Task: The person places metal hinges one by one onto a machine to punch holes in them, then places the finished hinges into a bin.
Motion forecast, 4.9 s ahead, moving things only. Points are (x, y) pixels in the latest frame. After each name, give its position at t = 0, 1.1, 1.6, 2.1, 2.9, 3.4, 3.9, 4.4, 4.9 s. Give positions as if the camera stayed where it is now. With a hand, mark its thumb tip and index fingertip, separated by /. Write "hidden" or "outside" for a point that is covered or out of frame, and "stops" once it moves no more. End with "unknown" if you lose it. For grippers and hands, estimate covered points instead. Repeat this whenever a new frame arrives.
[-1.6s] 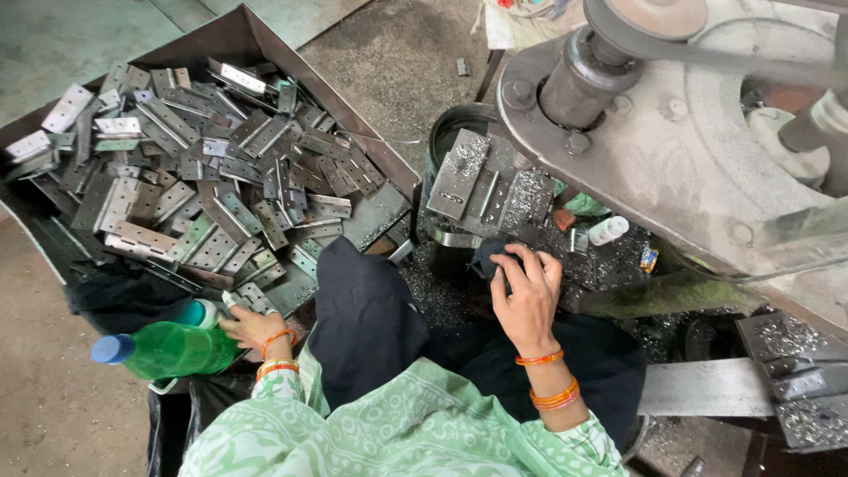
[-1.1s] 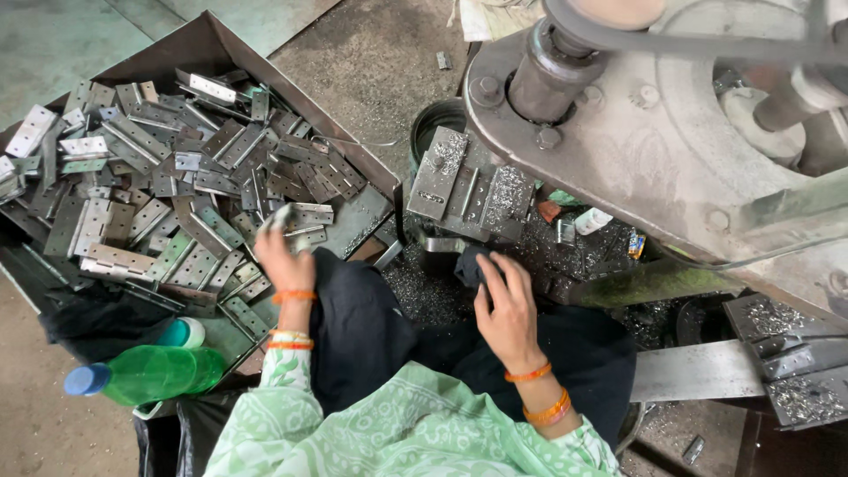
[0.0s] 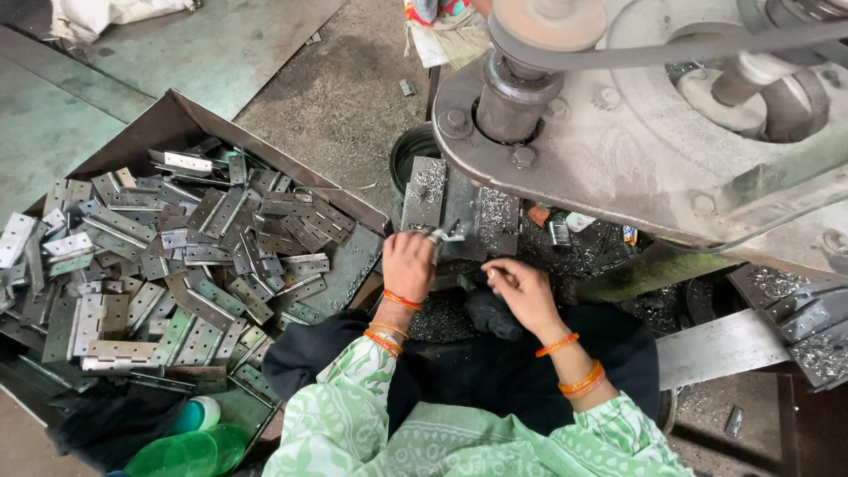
steel butt hinge: (448, 237) (458, 220) (458, 213) (459, 204) (459, 190) (461, 190) (448, 202) stops
steel butt hinge: hidden hidden hidden hidden hidden hidden hidden (207, 319) (304, 261)
machine lever with black cloth-wrapped handle: (489, 311) (475, 299) (475, 352) (478, 352) (479, 340) (481, 351) (470, 328) (473, 333) (470, 322)
left hand: (426, 257)/(432, 236) (449, 256)/(448, 239) (448, 249)/(448, 236) (453, 232)/(449, 219) (455, 230)/(450, 219) (464, 226)/(452, 210) (318, 299)/(307, 280) (229, 329)/(194, 327) (289, 276)/(267, 241)
right hand: (491, 275)/(484, 267) (466, 307)/(467, 270) (467, 364)/(482, 321) (467, 368)/(482, 324) (472, 359)/(483, 310) (472, 365)/(487, 322) (463, 343)/(469, 310) (465, 349)/(470, 317) (462, 343)/(467, 306)

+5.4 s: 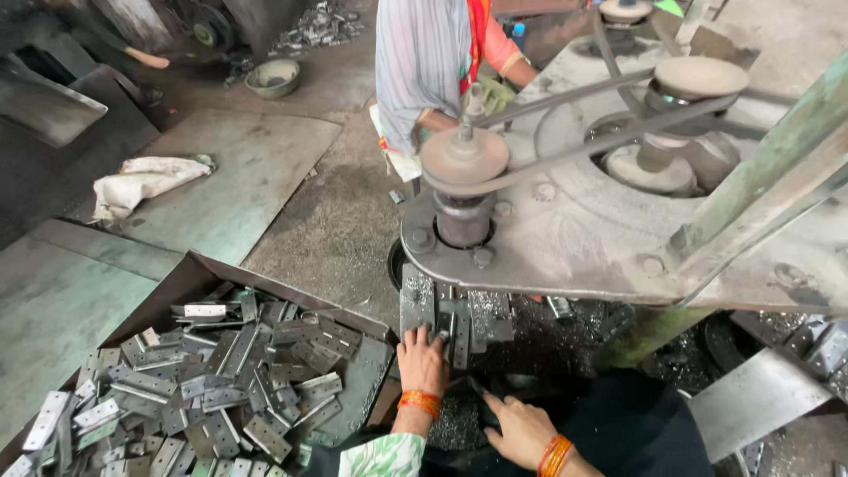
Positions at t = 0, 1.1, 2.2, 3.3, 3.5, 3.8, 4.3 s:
steel butt hinge: (452, 339) (456, 317) (463, 300) (465, 300) (463, 300) (467, 294) (464, 286)
machine lever with black cloth-wrapped handle: (489, 407) (489, 402) (507, 440) (497, 401) (497, 403) (509, 432) (500, 414)
left hand: (436, 364)/(438, 342) (454, 343)/(452, 338) (460, 324)/(460, 308) (461, 334)/(458, 326) (459, 329)/(456, 320) (460, 322)/(458, 313) (459, 308)/(458, 297)
right hand: (488, 432)/(486, 390) (487, 425)/(489, 388) (503, 461)/(507, 409) (495, 432)/(494, 372) (494, 431)/(498, 372) (506, 455)/(511, 401) (502, 437)/(505, 390)

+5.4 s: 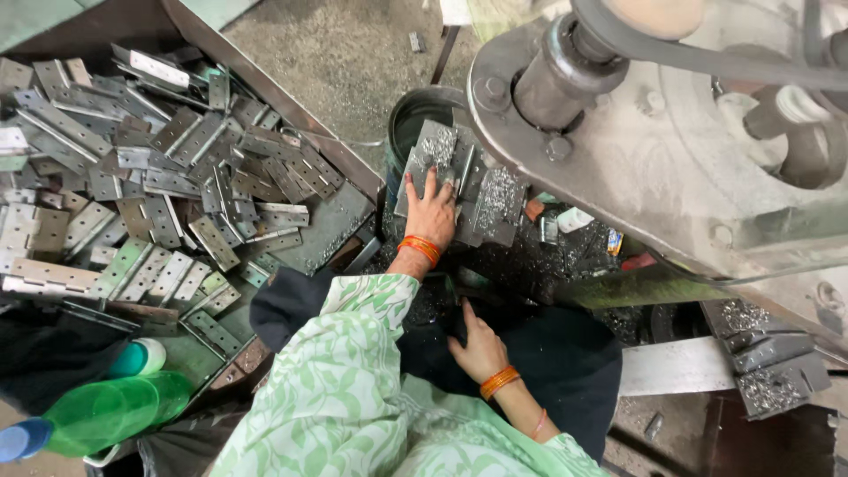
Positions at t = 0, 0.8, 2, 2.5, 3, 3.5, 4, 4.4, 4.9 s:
steel butt hinge: (465, 171) (464, 170) (467, 178) (473, 169) (472, 171) (473, 171) (458, 188) (455, 186) (454, 180)
machine lever with black cloth-wrapped handle: (458, 325) (462, 308) (460, 334) (465, 312) (462, 332) (462, 329) (485, 335) stops
left hand: (456, 210)/(452, 188) (454, 206)/(452, 185) (457, 202)/(457, 183) (457, 199)/(459, 183) (464, 198)/(461, 180) (459, 203)/(458, 185) (436, 231)/(441, 207) (434, 226)/(440, 201) (434, 220)/(436, 199)
right hand: (450, 337)/(467, 295) (456, 328)/(470, 287) (454, 355)/(469, 309) (458, 332)/(473, 287) (453, 353)/(470, 308) (457, 348)/(474, 304) (509, 349)/(512, 313) (512, 476)/(501, 447) outside

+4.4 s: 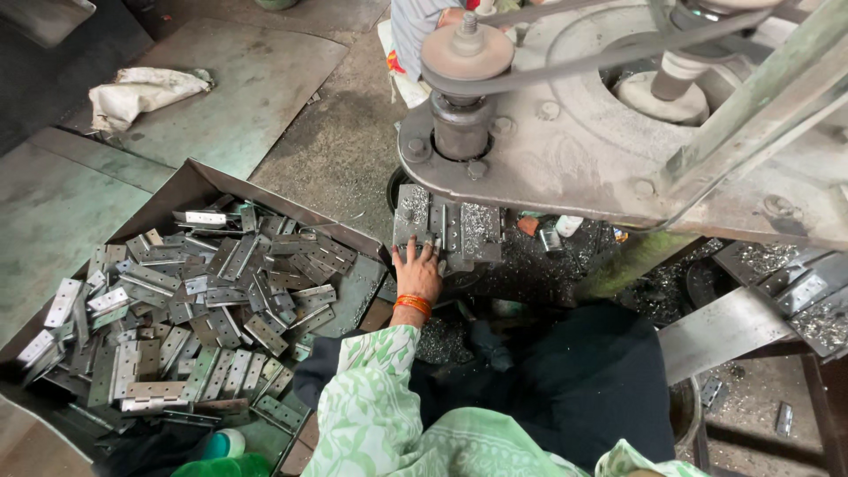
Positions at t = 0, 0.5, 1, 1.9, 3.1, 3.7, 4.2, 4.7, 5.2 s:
steel butt hinge: (444, 228) (442, 223) (443, 240) (452, 249) (454, 254) (450, 244) (453, 238) (457, 226) (457, 212)
machine lever with black cloth-wrapped handle: (489, 344) (489, 344) (489, 344) (489, 344) (489, 344) (474, 329) (483, 362) (482, 348) (482, 336)
left hand: (435, 265)/(436, 243) (434, 260)/(432, 243) (439, 274)/(435, 258) (443, 280)/(445, 264) (425, 253)/(416, 237) (454, 271)/(450, 254) (456, 269)/(451, 248) (456, 252)/(453, 237) (456, 240)/(454, 232)
right hand: (507, 446)/(492, 421) (494, 457)/(477, 442) outside (697, 397)/(632, 421) (478, 272)/(477, 264) (478, 342)/(481, 309) (482, 380)/(491, 335) (488, 370)/(489, 324) (489, 358)/(491, 317)

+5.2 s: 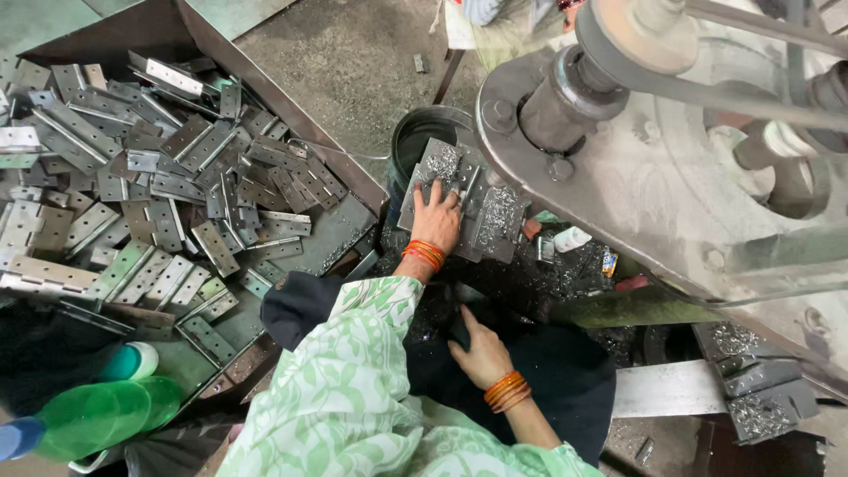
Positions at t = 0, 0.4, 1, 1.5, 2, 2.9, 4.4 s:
steel butt hinge: hidden hidden hidden (231, 201) (230, 206) (457, 221) (460, 200)
machine lever with black cloth-wrapped handle: (458, 329) (453, 342) (450, 344) (464, 319) (462, 315) (461, 325) (451, 338)
left hand: (457, 216)/(456, 205) (454, 223)/(453, 212) (457, 220)/(453, 205) (275, 222)/(252, 200) (228, 232)/(205, 217) (458, 261)/(469, 243) (450, 224)/(450, 211)
right hand: (453, 349)/(468, 307) (444, 357)/(462, 313) (442, 361)/(459, 316) (456, 329)/(462, 301) (459, 325)/(463, 300) (453, 329)/(461, 301) (443, 350)/(461, 307)

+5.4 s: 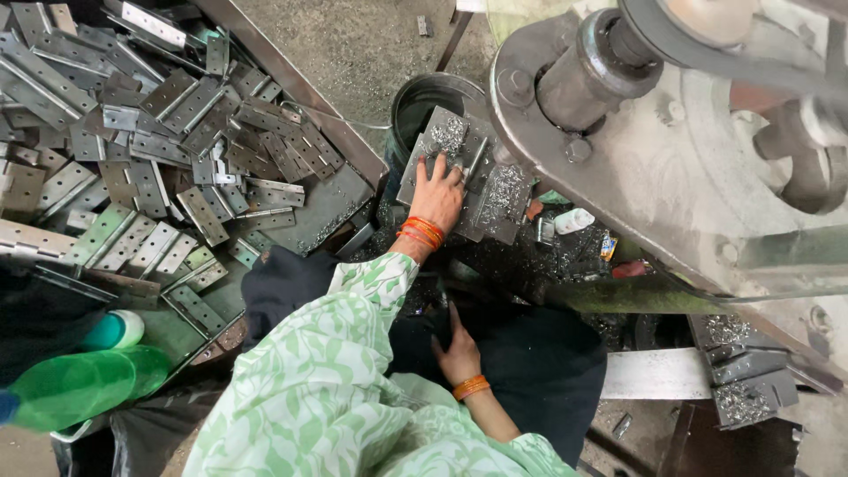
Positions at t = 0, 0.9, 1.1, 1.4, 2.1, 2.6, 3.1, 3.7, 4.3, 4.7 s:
steel butt hinge: (473, 164) (481, 153) (482, 153) (483, 152) (465, 205) (464, 219) (474, 214) (462, 201) (465, 193) (463, 189)
machine lever with black cloth-wrapped handle: (443, 327) (460, 310) (448, 327) (448, 328) (463, 310) (481, 290) (473, 328) (464, 315) (459, 310) (443, 330)
left hand: (458, 196)/(459, 184) (465, 189)/(466, 171) (465, 191)/(466, 174) (463, 187)/(468, 171) (445, 243)/(449, 230) (454, 233)/(453, 219) (451, 198)/(444, 175) (451, 224)/(451, 210) stops
right hand: (432, 343)/(454, 305) (453, 326)/(470, 286) (441, 340)/(460, 298) (441, 339)/(462, 296) (454, 323)/(471, 279) (477, 291)/(494, 259) (500, 240)/(504, 231) (456, 323)/(473, 287) (450, 327)/(474, 284) (434, 341)/(457, 303)

